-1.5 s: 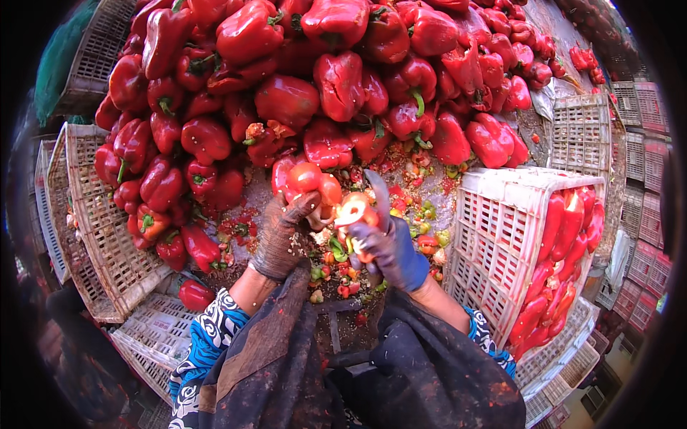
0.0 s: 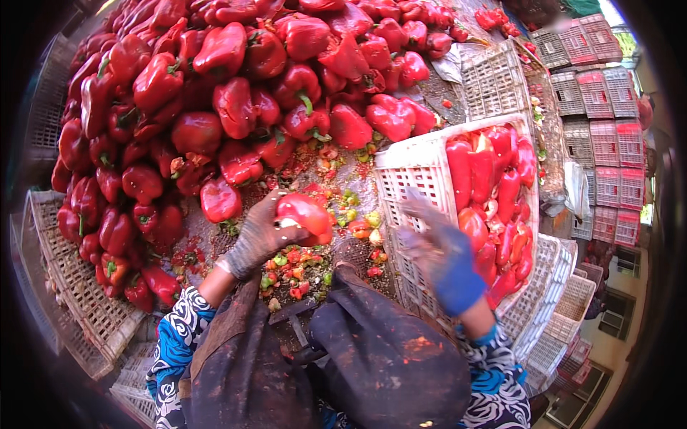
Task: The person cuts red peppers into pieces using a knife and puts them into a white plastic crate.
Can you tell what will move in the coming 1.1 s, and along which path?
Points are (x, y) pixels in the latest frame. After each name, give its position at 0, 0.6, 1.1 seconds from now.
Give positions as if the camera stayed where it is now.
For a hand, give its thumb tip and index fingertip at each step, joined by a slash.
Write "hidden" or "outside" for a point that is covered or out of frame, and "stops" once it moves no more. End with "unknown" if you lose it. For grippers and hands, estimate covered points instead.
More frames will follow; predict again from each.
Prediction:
curved knife: (423, 212) (321, 209) (327, 199)
right hand: (402, 241)/(411, 199) (305, 234)/(309, 213) (304, 229)/(306, 224)

